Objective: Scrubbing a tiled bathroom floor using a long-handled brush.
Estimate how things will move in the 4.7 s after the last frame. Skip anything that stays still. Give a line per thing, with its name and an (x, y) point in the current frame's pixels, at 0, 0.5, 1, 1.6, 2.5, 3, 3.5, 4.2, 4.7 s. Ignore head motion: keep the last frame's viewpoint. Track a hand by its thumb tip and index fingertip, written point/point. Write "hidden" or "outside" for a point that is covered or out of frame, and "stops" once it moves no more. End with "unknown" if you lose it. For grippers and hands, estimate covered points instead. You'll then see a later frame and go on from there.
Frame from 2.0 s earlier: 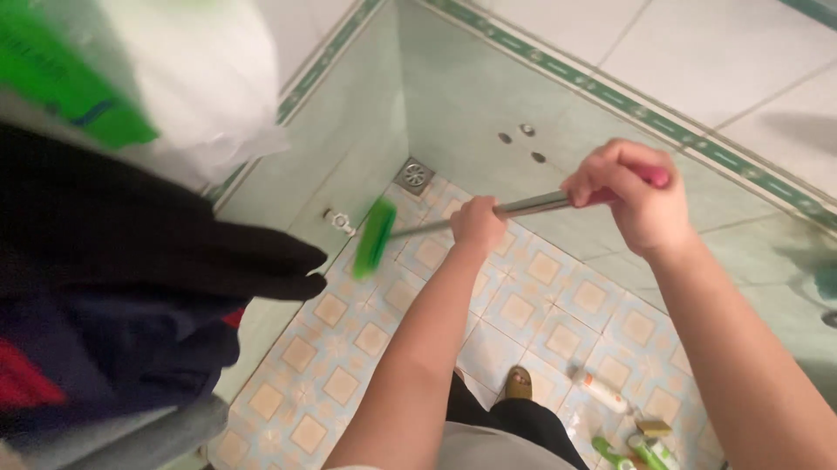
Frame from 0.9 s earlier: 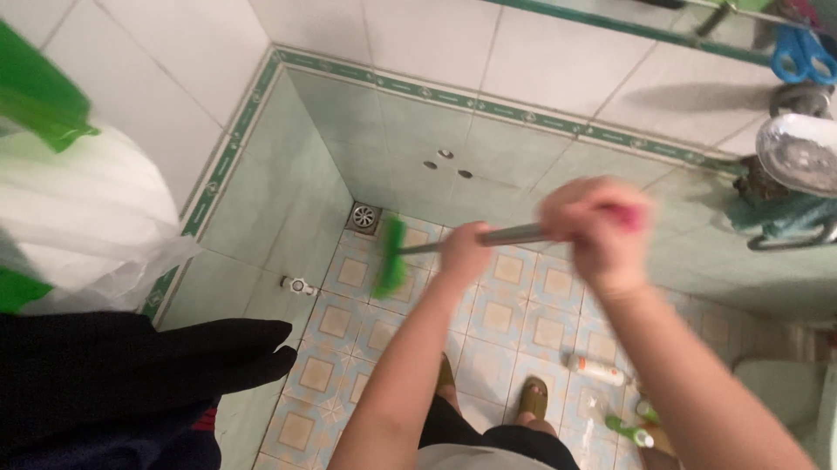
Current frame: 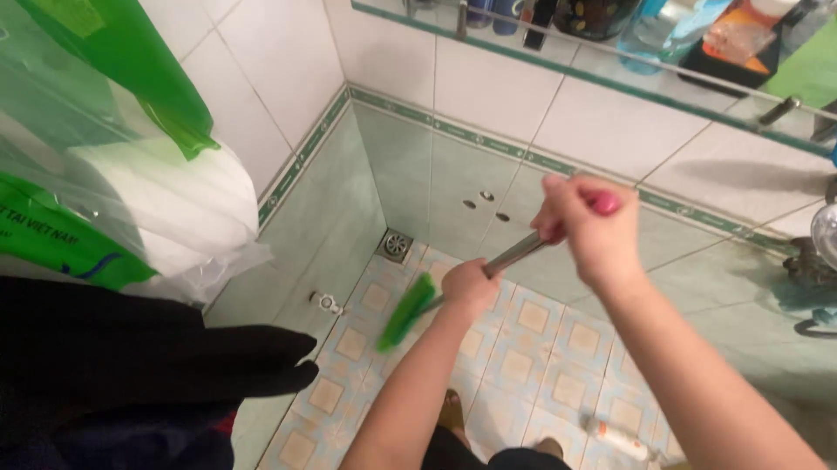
green floor brush with metal pole and pink grip: (497, 265) (479, 264) (666, 353) (532, 367) outside outside outside outside outside
left hand: (498, 270)/(488, 274) (485, 276)/(469, 258) (659, 355)/(647, 360) (504, 360)/(502, 338) outside/(572, 468) outside unknown
right hand: (551, 179)/(549, 214) (545, 239)/(541, 262) (828, 329)/(817, 367) (619, 429)/(617, 440) outside unknown

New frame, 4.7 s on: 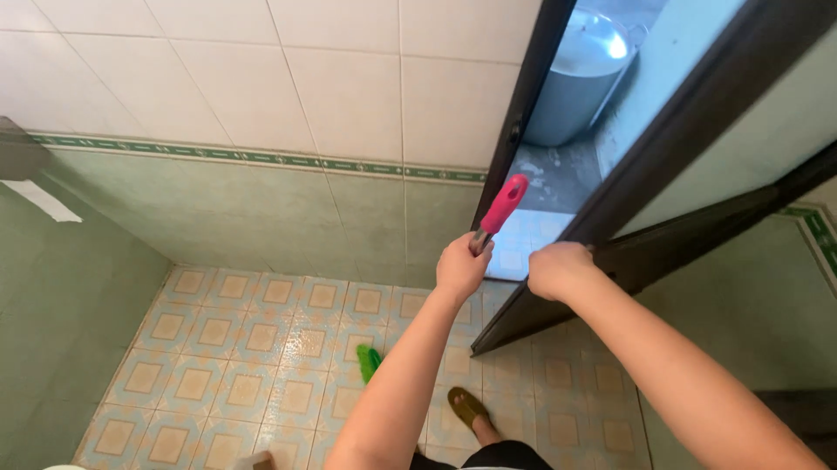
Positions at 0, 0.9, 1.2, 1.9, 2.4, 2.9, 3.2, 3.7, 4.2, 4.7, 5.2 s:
green floor brush with metal pole and pink grip: (468, 256) (553, 264) (664, 241) (678, 217) (736, 251) (554, 237) (579, 243) (346, 307) (433, 293) (437, 346) outside
dark door with frosted glass panel: (680, 222) (783, 352) stops
left hand: (492, 245)/(482, 250) (546, 279)/(560, 275) (661, 265)/(674, 246) (647, 242)/(657, 239) (726, 278)/(737, 276) (540, 260)/(544, 252) (577, 264)/(581, 252) (350, 321)/(349, 307) (457, 312)/(462, 299) (438, 355)/(439, 355) outside
right hand: (541, 271)/(538, 262) (606, 192)/(600, 208) (713, 187)/(707, 199) (779, 166)/(784, 187) (821, 224)/(813, 233) (610, 198)/(611, 210) (670, 190)/(679, 215) (371, 288)/(369, 290) (484, 257)/(490, 261) (500, 338)/(499, 345) outside

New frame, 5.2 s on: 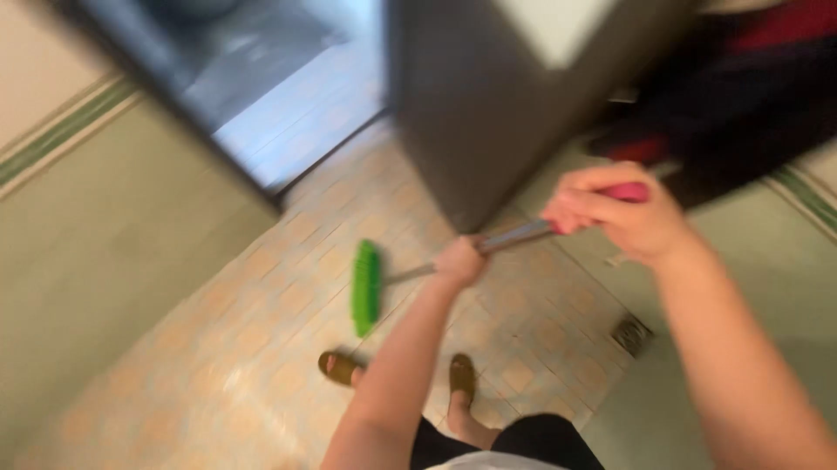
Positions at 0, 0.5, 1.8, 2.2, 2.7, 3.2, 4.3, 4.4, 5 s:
green floor brush with metal pole and pink grip: (487, 245) (791, 425) (403, 248) (145, 359) outside outside outside outside outside
left hand: (490, 251)/(487, 246) (744, 426)/(737, 430) (428, 247)/(421, 242) (190, 341)/(195, 333) outside outside outside outside outside
right hand: (567, 199)/(569, 218) outside (426, 197)/(436, 218) (108, 319)/(115, 334) outside outside unknown

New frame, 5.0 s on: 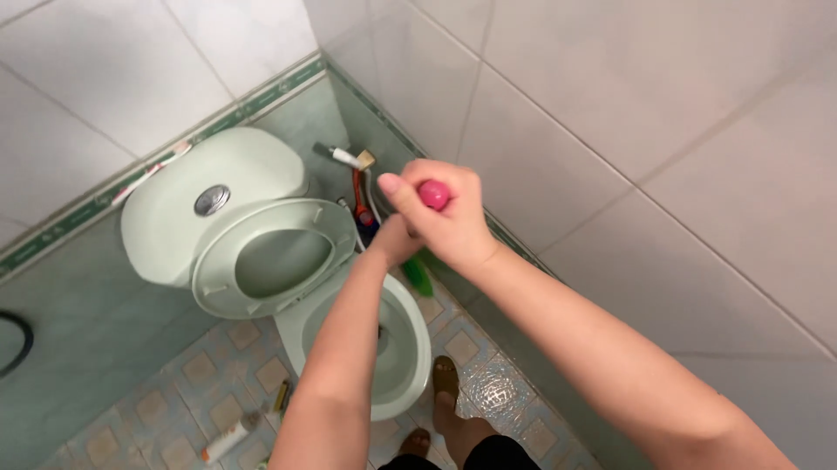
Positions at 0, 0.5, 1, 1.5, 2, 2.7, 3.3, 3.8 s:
green floor brush with metal pole and pink grip: (413, 235) (440, 235) (376, 216) (387, 203) (410, 246) outside outside outside
left hand: (435, 239)/(435, 234) (465, 245)/(469, 248) (397, 192)/(401, 190) (403, 215)/(408, 208) (421, 241)/(428, 237) outside outside outside
right hand: (392, 182)/(403, 203) (350, 127)/(369, 147) (303, 139)/(327, 155) (349, 98)/(375, 120) (400, 171)/(425, 203) outside outside outside

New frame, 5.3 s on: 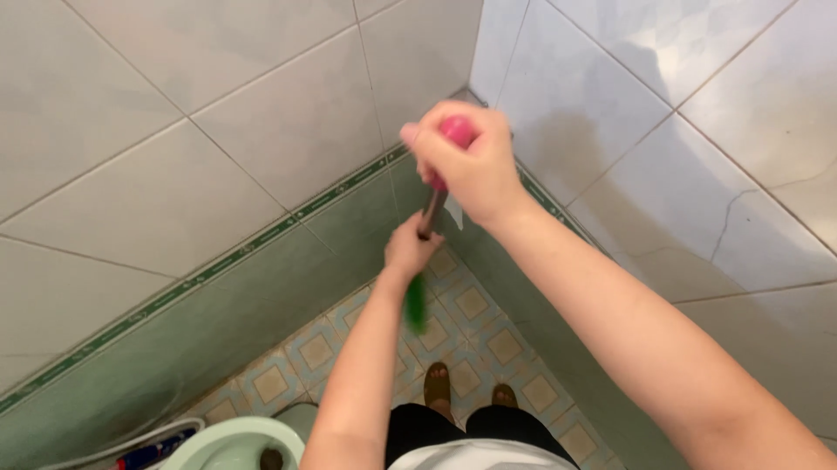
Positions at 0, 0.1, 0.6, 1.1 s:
green floor brush with metal pole and pink grip: (426, 228) (407, 239) (469, 242) (387, 292)
left hand: (441, 238)/(431, 218) (417, 248)/(408, 227) (476, 235)/(476, 237) (386, 294)/(383, 289)
right hand: (407, 141)/(420, 158) (424, 131)/(431, 148) (491, 233)/(523, 235) (446, 254)/(454, 266)

